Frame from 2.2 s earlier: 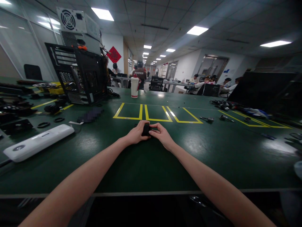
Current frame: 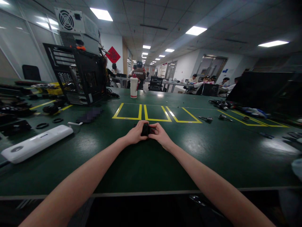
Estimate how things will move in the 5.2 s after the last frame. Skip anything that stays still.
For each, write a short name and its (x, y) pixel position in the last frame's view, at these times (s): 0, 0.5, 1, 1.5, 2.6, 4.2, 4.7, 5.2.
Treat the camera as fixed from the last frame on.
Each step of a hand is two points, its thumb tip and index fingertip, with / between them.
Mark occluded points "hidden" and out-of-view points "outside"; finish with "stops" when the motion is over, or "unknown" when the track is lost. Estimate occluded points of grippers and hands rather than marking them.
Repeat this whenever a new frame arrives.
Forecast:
small black camera body: (145, 129) (145, 130) (145, 128) (145, 126) (107, 171) hidden hidden (69, 157)
black cylindrical lens: (151, 131) (151, 130) (152, 130) (154, 133) (123, 172) hidden hidden hidden
left hand: (148, 137)/(149, 123) (149, 137)/(149, 123) (149, 134)/(148, 122) (149, 132)/(148, 122) (109, 182)/(119, 155) unknown
right hand: (149, 136)/(150, 127) (149, 134)/(150, 127) (150, 132)/(149, 127) (151, 138)/(150, 130) (118, 184)/(117, 160) (151, 177)/(148, 166) (152, 179)/(149, 169) (156, 178)/(151, 169)

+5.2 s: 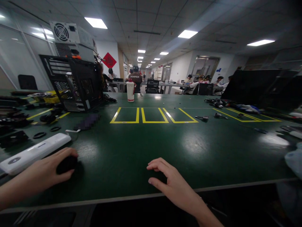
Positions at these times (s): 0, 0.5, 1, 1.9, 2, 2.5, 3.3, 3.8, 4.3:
small black camera body: (67, 165) (141, 131) stops
left hand: (73, 168)/(78, 156) (143, 135)/(144, 128) (146, 137)/(146, 123) stops
right hand: (152, 179)/(148, 171) (143, 131)/(143, 126) (145, 132)/(144, 126) (145, 131)/(145, 126) (146, 132)/(145, 126) (146, 130)/(145, 126) (144, 130)/(145, 127) (144, 133)/(144, 128) (144, 130)/(143, 127)

